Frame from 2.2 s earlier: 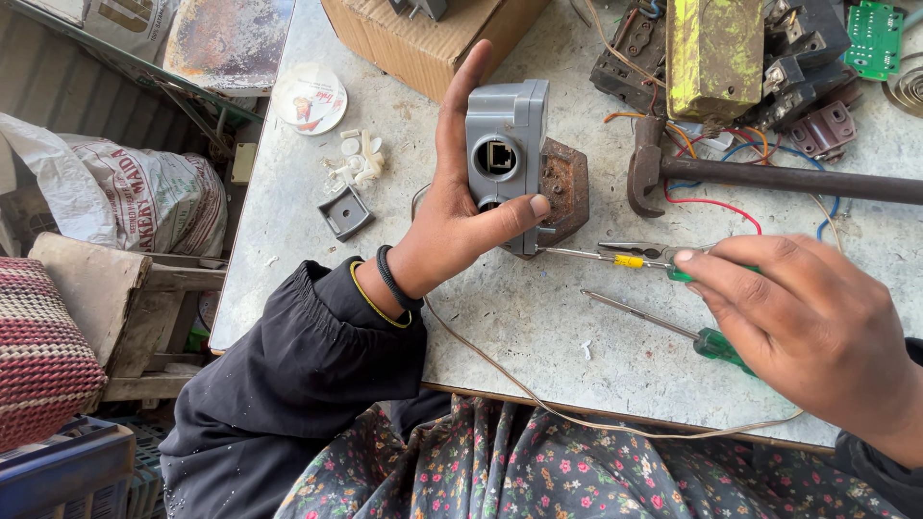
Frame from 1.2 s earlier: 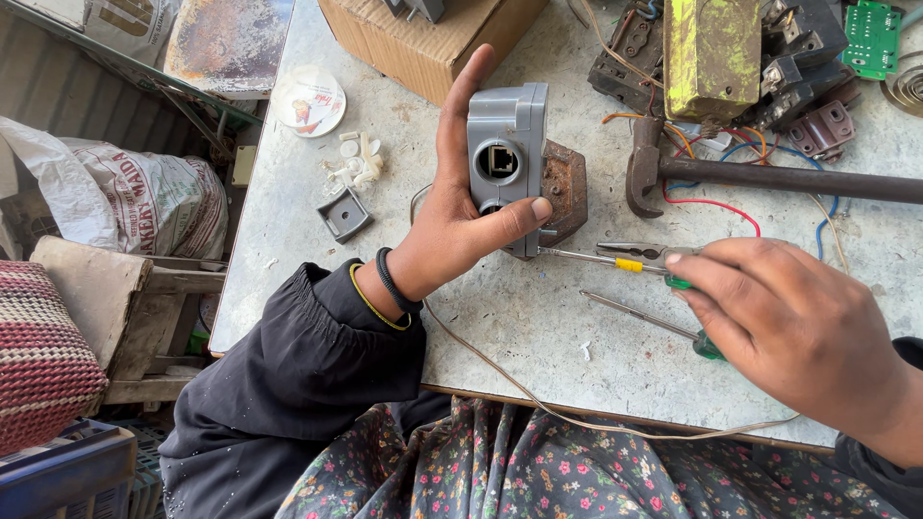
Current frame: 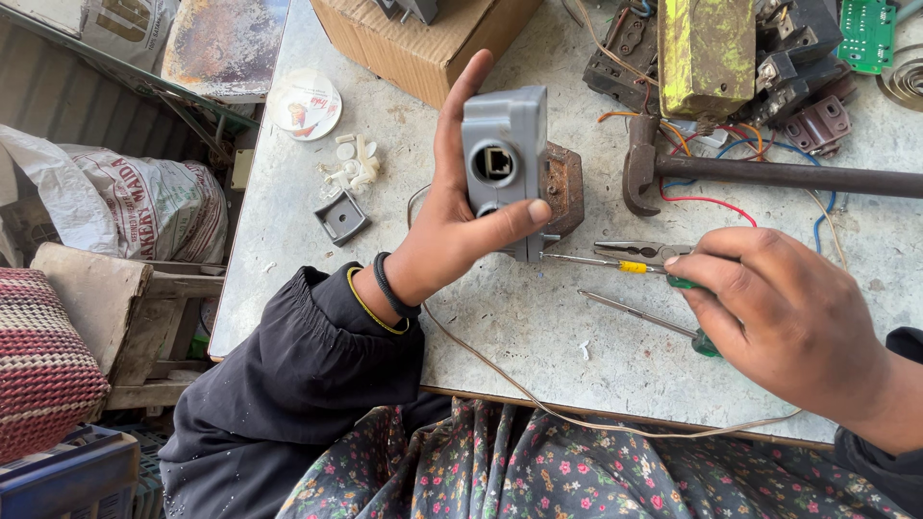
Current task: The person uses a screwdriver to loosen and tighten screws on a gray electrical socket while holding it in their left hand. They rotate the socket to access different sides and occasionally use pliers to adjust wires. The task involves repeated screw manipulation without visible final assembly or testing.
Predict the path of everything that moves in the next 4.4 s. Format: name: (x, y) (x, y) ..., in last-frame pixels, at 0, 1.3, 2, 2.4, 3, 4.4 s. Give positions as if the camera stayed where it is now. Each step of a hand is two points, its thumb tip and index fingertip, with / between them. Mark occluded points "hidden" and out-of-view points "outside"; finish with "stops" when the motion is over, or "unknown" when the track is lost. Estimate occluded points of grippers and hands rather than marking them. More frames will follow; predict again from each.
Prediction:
gray electrical socket box: (505, 170) (515, 159) (507, 155) (501, 147) (516, 155) (533, 167)
small green screwdriver with yellow sleeve: (665, 272) (671, 244) (659, 263) (664, 265) (684, 263) (795, 249)
left hand: (534, 213)/(467, 73) (494, 135)/(486, 101) (496, 136)/(488, 111) (517, 156)/(488, 108) (562, 194)/(459, 103) (550, 201)/(521, 118)
right hand: (683, 300)/(678, 268) (675, 279)/(676, 232) (669, 296)/(656, 252) (679, 297)/(655, 254) (684, 297)/(658, 232) (722, 271)/(733, 193)

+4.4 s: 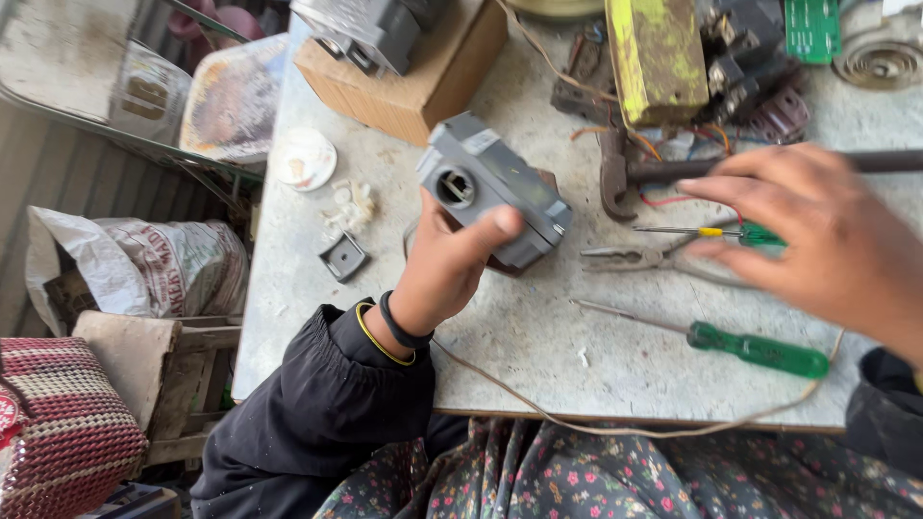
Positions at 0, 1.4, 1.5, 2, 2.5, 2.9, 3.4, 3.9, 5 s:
gray electrical socket box: (493, 190) (577, 266) (573, 271) (587, 276) (584, 283) (558, 251) (466, 190) (567, 179) (638, 162)
left hand: (507, 220)/(481, 146) (613, 353)/(568, 193) (611, 352)/(573, 201) (603, 355)/(575, 233) (588, 352)/(566, 239) (589, 336)/(552, 210) (539, 267)/(515, 191) (538, 187)/(512, 135) (643, 195)/(638, 163)
right hand: (698, 264)/(694, 188) (623, 328)/(613, 231) (624, 328)/(613, 233) (625, 341)/(617, 238) (618, 342)/(612, 243) (612, 341)/(601, 227) (626, 305)/(617, 236) (633, 265)/(649, 205) (691, 253)/(701, 232)

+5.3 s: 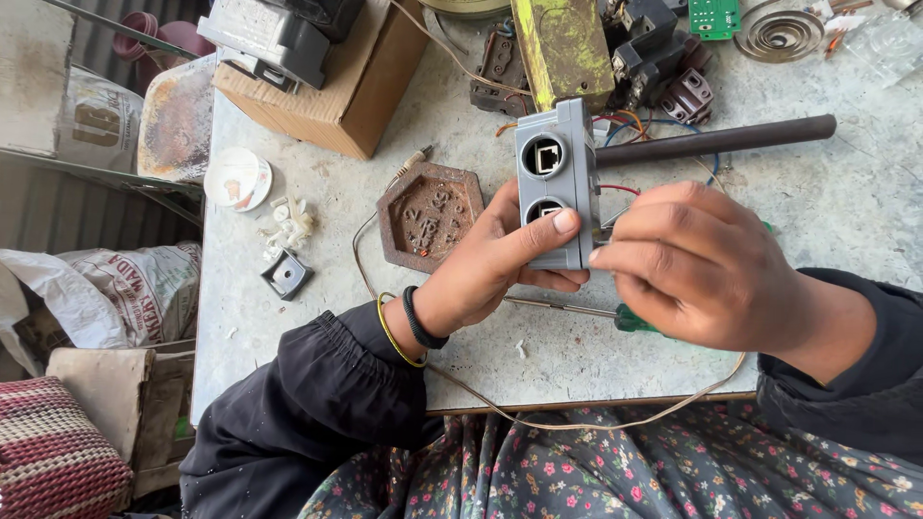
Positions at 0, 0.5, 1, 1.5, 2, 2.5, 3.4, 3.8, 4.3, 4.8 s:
gray electrical socket box: (557, 187) (555, 192) (554, 198) (556, 200) (552, 199) (548, 197) (545, 204) stops
left hand: (564, 215)/(567, 182) (560, 221)/(567, 193) (559, 228)/(569, 196) (559, 230)/(569, 196) (559, 231)/(565, 194) (560, 231)/(563, 184) (555, 233)/(563, 194) (559, 237)/(563, 196) (563, 241)/(562, 199) (559, 241)/(565, 204)
right hand: (608, 266)/(602, 249) (605, 274)/(605, 254) (604, 281)/(610, 260) (604, 281)/(606, 261) (602, 281)/(603, 265) (607, 277)/(605, 257) (604, 287)/(603, 267) (596, 292)/(599, 280) (611, 284)/(611, 269) (607, 289)/(607, 267)

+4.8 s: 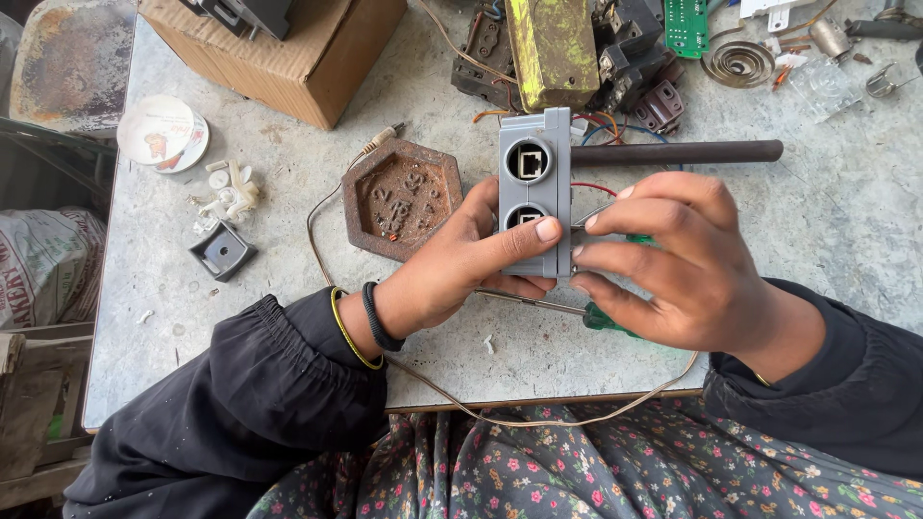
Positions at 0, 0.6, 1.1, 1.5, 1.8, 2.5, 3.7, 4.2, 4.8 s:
gray electrical socket box: (534, 193) (535, 196) (528, 191) (514, 175) (508, 195) (530, 218) (402, 120) (432, 135) (418, 159)
left hand: (544, 225)/(539, 193) (544, 227)/(539, 194) (532, 215)/(542, 201) (517, 199)/(534, 166) (503, 186)/(539, 206) (506, 194)/(540, 219) (334, 120)/(447, 119) (397, 127)/(452, 101) (373, 138)/(436, 135)
right hand: (582, 278)/(590, 254) (576, 279)/(585, 266) (575, 270)/(577, 245) (596, 262)/(599, 238) (600, 284)/(606, 263) (596, 263)/(598, 250) (674, 474)/(655, 442) (573, 4)/outside (586, 320)/(592, 295)

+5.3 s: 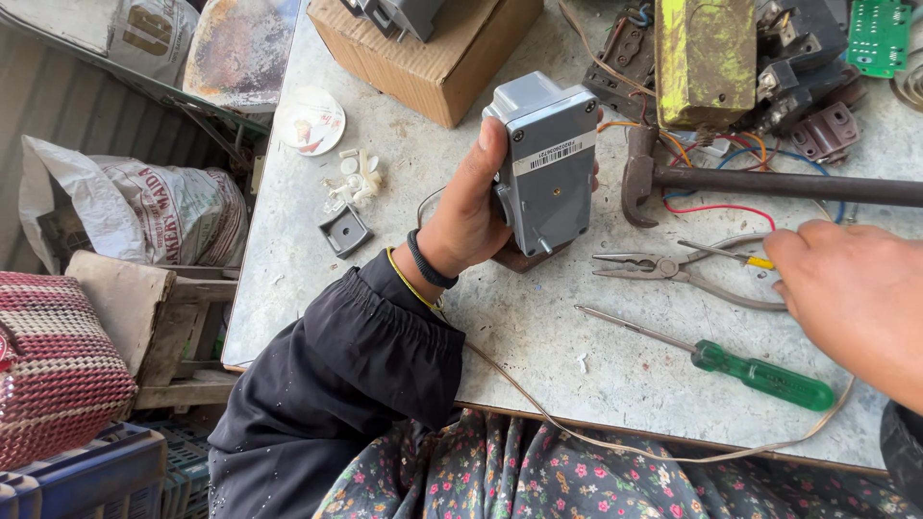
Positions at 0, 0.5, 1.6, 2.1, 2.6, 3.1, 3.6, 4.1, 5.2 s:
gray electrical socket box: (545, 163) (557, 190) (556, 201) (570, 214) (556, 193) (555, 191) (546, 199) (541, 207) (533, 198)
small green screwdriver with yellow sleeve: (779, 267) (695, 265) (705, 290) (737, 311) (696, 265) (695, 287) (687, 296) (688, 303) (707, 284)
left hand: (486, 124)/(577, 121) (537, 173)/(568, 125) (594, 262)/(584, 157) (593, 261)/(602, 170) (585, 240)/(580, 146) (599, 270)/(555, 113) (577, 256)/(563, 137) (572, 261)/(561, 165) (560, 256)/(570, 187)
right hand: (787, 287)/(788, 264) (695, 289)/(662, 254) (703, 304)/(668, 271) (706, 337)/(652, 254) (698, 321)/(662, 236) (692, 298)/(636, 262) (676, 307)/(628, 282) (673, 325)/(623, 291) (712, 324)/(652, 241)

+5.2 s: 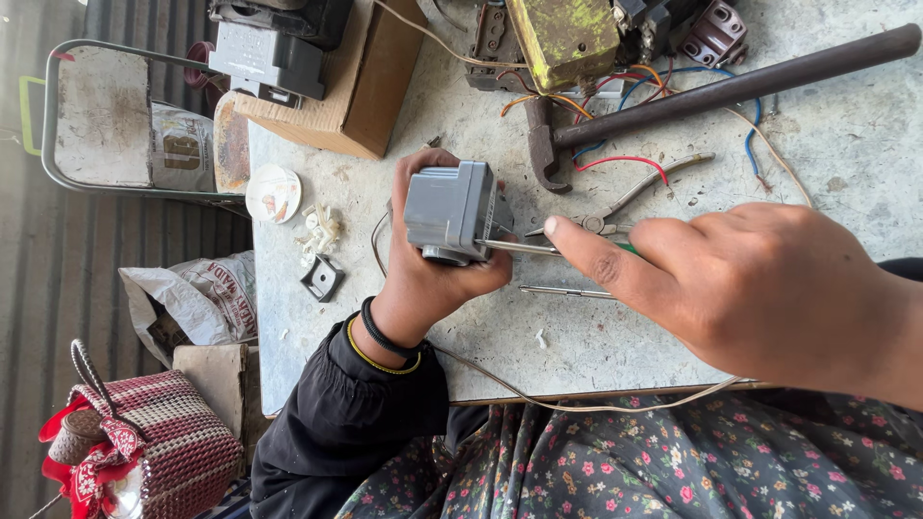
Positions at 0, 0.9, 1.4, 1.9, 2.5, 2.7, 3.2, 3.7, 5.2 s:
gray electrical socket box: (454, 212) (415, 184) (410, 201) (407, 241) (406, 202) (406, 201) (435, 212) (520, 246) (406, 193)
small green screwdriver with yellow sleeve: (623, 252) (722, 139) stops
large green-handled screwdriver: (613, 296) (651, 308) (613, 228) (605, 214) (611, 230) (608, 230) (627, 208) (624, 248) (597, 281)
left hand: (504, 255)/(485, 188) (451, 207)/(405, 138) (405, 195)/(370, 169) (445, 247)/(395, 138) (412, 215)/(381, 133) (376, 204)/(392, 135) (466, 265)/(429, 165) (555, 302)/(511, 192) (382, 197)/(377, 132)
right hand: (659, 284)/(557, 225) (691, 342)/(678, 298) (642, 264)/(641, 227) (636, 251)/(628, 225) (637, 265)/(629, 228) (628, 269)/(623, 230) (635, 257)/(638, 217) (577, 331)/(553, 182) (604, 313)/(580, 265)

